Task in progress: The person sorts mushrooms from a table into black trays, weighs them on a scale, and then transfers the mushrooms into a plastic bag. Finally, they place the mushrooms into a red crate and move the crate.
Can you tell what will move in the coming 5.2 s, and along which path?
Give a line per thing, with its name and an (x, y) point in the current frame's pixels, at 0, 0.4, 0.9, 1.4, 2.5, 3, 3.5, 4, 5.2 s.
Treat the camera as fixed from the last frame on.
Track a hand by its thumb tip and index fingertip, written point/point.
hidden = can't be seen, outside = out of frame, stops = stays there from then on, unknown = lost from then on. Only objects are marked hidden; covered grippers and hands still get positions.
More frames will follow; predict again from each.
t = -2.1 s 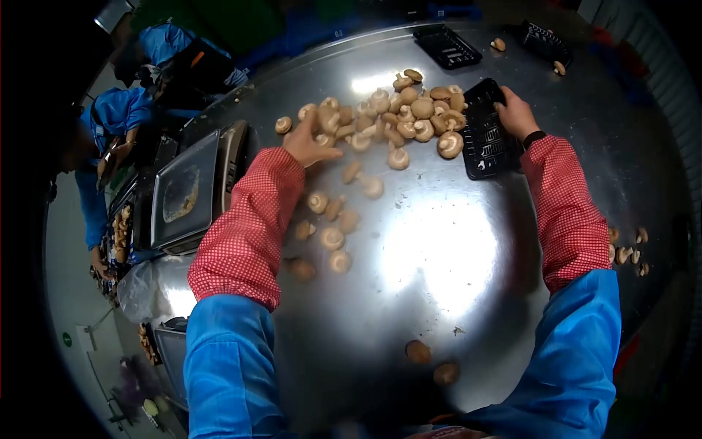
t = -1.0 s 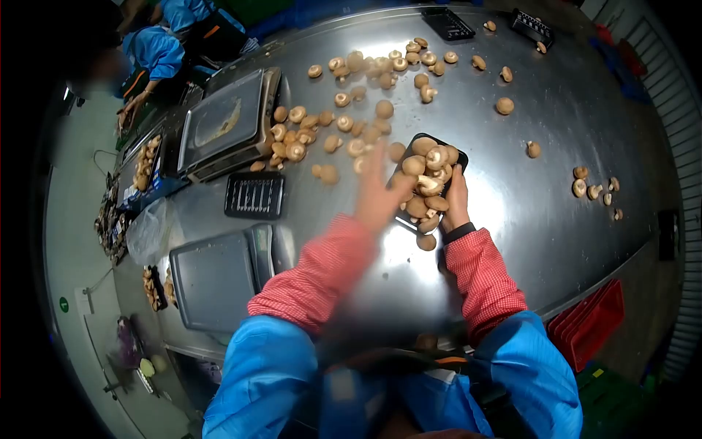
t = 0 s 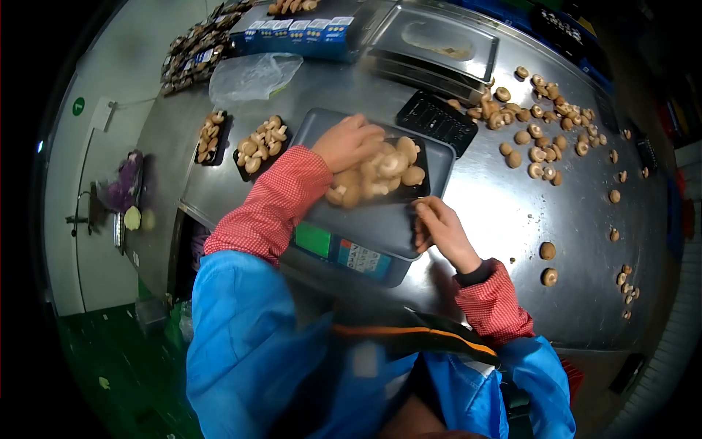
black plastic tray: (378, 173) (373, 172) (373, 172) (373, 172) (367, 168) (365, 152) (330, 25) (333, 7) (333, 7)
black plastic tray: (437, 121) (437, 121) (437, 121) (437, 121) (437, 121) (437, 121) (433, 116) (434, 114) (581, 165)
large brown mushroom: (407, 149) (405, 165) (405, 165) (434, 158) (385, 160) hidden hidden hidden hidden
left hand: (375, 144)/(380, 131) (290, 141)/(305, 138) (317, 203)/(315, 186) (328, 208)/(322, 193) (328, 196)/(326, 189) (315, 176)/(315, 167) (301, 52)/(303, 47) (333, 42)/(338, 46) (503, 152)/(519, 113)
right hand: (421, 204)/(414, 207) (443, 206)/(440, 203) (401, 181)/(405, 155) (447, 150)/(433, 146) (386, 163)/(386, 144) (433, 137)/(438, 134) (430, 140)/(431, 138) (439, 125)/(444, 123) (594, 159)/(597, 156)

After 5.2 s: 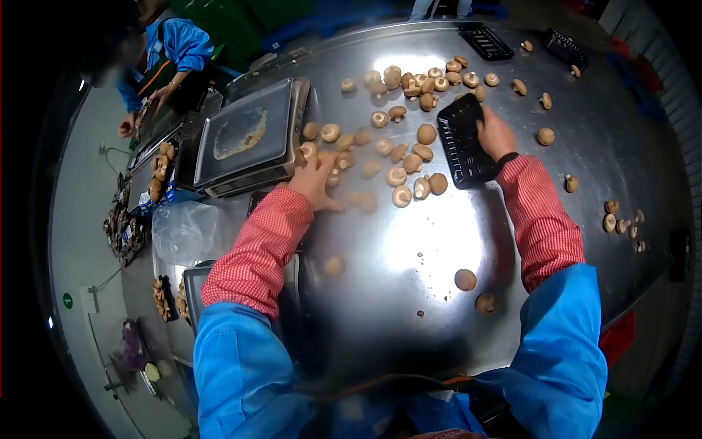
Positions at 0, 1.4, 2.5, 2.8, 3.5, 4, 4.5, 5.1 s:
black plastic tray: (467, 140) (398, 301) (219, 331) (211, 332) (210, 339) (210, 339) (215, 336) (183, 286)
brown mushroom: (465, 280) (465, 280) (271, 314) (247, 309) hidden hidden hidden hidden
left hand: (343, 210)/(338, 151) (373, 264)/(377, 250) (223, 308)/(220, 287) (200, 302)/(201, 288) (191, 326)/(194, 318) (203, 342)/(202, 334) (230, 349)/(223, 342) (189, 306)/(184, 296)
right hand: (478, 122)/(481, 113) (452, 283)/(452, 266) (265, 332)/(257, 316) (242, 316)/(234, 297) (233, 343)/(223, 331) (245, 349)/(239, 347) (276, 286)/(280, 283) (279, 244)/(285, 235)

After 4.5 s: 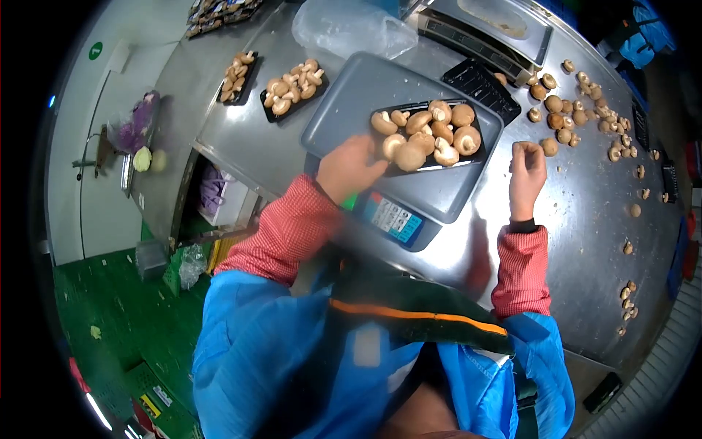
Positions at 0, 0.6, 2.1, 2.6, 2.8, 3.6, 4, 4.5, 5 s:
black plastic tray: (426, 136) (415, 60) outside outside outside hidden hidden hidden hidden
black plastic tray: (482, 90) (492, 88) (526, 93) (556, 208) (590, 195) (581, 128) (582, 155) (565, 204) (533, 215)
brown mushroom: hidden hidden hidden hidden hidden hidden hidden (596, 181) (576, 197)
left hand: (380, 164)/(368, 150) (360, 85)/(359, 71) (481, 106)/(477, 92) (558, 178)/(555, 163) (569, 171)/(565, 127) (575, 144)/(576, 100) (594, 177)/(600, 138) (585, 176)/(581, 165) (560, 186)/(562, 176)
right hand: (514, 145)/(514, 146) (475, 112)/(480, 111) (530, 133)/(536, 134) (573, 209)/(584, 196) (608, 198)/(610, 191) (594, 123)/(594, 115) (599, 158)/(590, 154) (595, 221)/(585, 213) (520, 309)/(530, 299)

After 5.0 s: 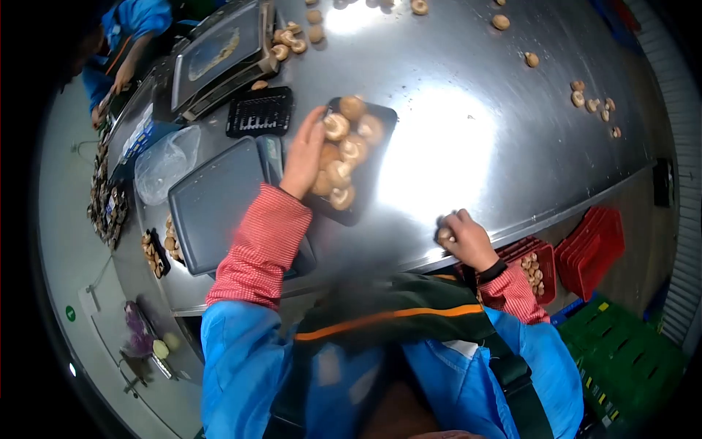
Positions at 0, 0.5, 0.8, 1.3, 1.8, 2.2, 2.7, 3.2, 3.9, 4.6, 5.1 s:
black plastic tray: (349, 160) (349, 185) (270, 190) (229, 202) (227, 201) (227, 201) (227, 201) (227, 201) (217, 206) (156, 163) (130, 120)
brown mushroom: (445, 234) (366, 164) (290, 165) (261, 178) (238, 189) (238, 189) (238, 189) (238, 189) (235, 190) (172, 143) hidden
brown mushroom: (352, 108) (316, 119) (321, 117) (205, 183) hidden hidden hidden hidden hidden hidden hidden
small brown mushroom: (259, 85) (259, 85) (259, 85) (259, 85) (259, 85) (256, 86) (237, 129) (215, 177) (214, 176) (160, 128) hidden
left hand: (321, 123)/(326, 108) (323, 146)/(332, 129) (235, 159)/(245, 140) (201, 184)/(202, 168) (168, 205)/(179, 191) (169, 222)/(178, 214) (172, 251)/(178, 241) (184, 263)/(186, 256) (212, 249)/(205, 249) (155, 205)/(149, 196) (130, 149)/(131, 150)
right hand: (444, 235)/(446, 218) (354, 164)/(363, 147) (328, 116)/(332, 98) (216, 192)/(206, 171) (210, 128)/(210, 123) (249, 87)/(267, 84) (234, 141)/(229, 123) (240, 173)/(228, 156) (223, 165)/(215, 154) (265, 134)/(271, 125) (262, 137)/(268, 128)

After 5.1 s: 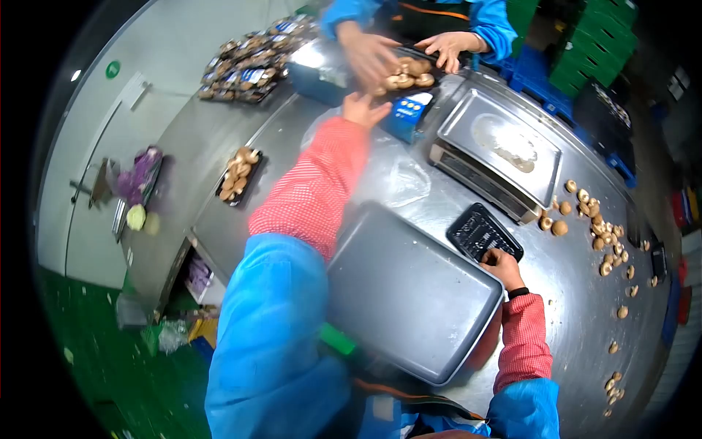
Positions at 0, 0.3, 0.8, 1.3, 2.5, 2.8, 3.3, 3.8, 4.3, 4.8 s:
black plastic tray: (484, 235) (506, 255) (496, 352) stops
handful of small mushrooms: (613, 391) (613, 391) (613, 391) (613, 391) (592, 391) (568, 409) (531, 430) outside outside outside
left hand: (371, 95)/(362, 92) (372, 177)/(375, 166) (439, 374)/(451, 364) (557, 399)/(563, 389) (589, 402)/(601, 385) (564, 423)/(577, 402) outside/(540, 421) outside outside outside
right hand: (479, 267)/(486, 264) (494, 283)/(502, 279) (487, 380)/(502, 375) (593, 412)/(598, 417) (600, 389)/(601, 384) (580, 407)/(578, 400) (543, 427)/(541, 417) outside/(521, 433) outside outside

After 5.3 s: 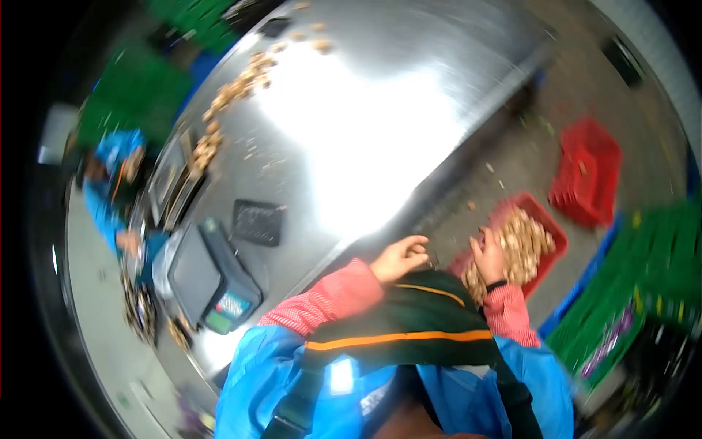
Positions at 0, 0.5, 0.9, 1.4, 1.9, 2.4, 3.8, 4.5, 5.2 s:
handful of brown mushrooms: hidden (241, 88) (241, 88) (244, 86) (252, 76) (323, 88) hidden hidden hidden
handful of brown mushrooms: hidden hidden hidden (253, 67) (253, 67) (253, 67) (253, 67) (243, 78) (238, 127)
cluster of brown mushrooms: (205, 148) (205, 148) (205, 148) (205, 148) (205, 148) (205, 148) (205, 148) (205, 145) (231, 136)
left hand: (423, 257)/(425, 240) (256, 181)/(246, 174) (227, 122)/(210, 125) (239, 97)/(219, 94) (264, 79)/(244, 70) (339, 100)/(309, 72) (248, 139)/(235, 137) (218, 137)/(199, 132) (240, 127)/(218, 121)
right hand: (475, 239)/(483, 228) (339, 153)/(344, 133) (324, 41)/(342, 32) (287, 38)/(290, 30) (244, 74)/(251, 68) (315, 78)/(323, 67) (313, 68)/(315, 61) (240, 74)/(233, 71) (221, 119)/(223, 118)

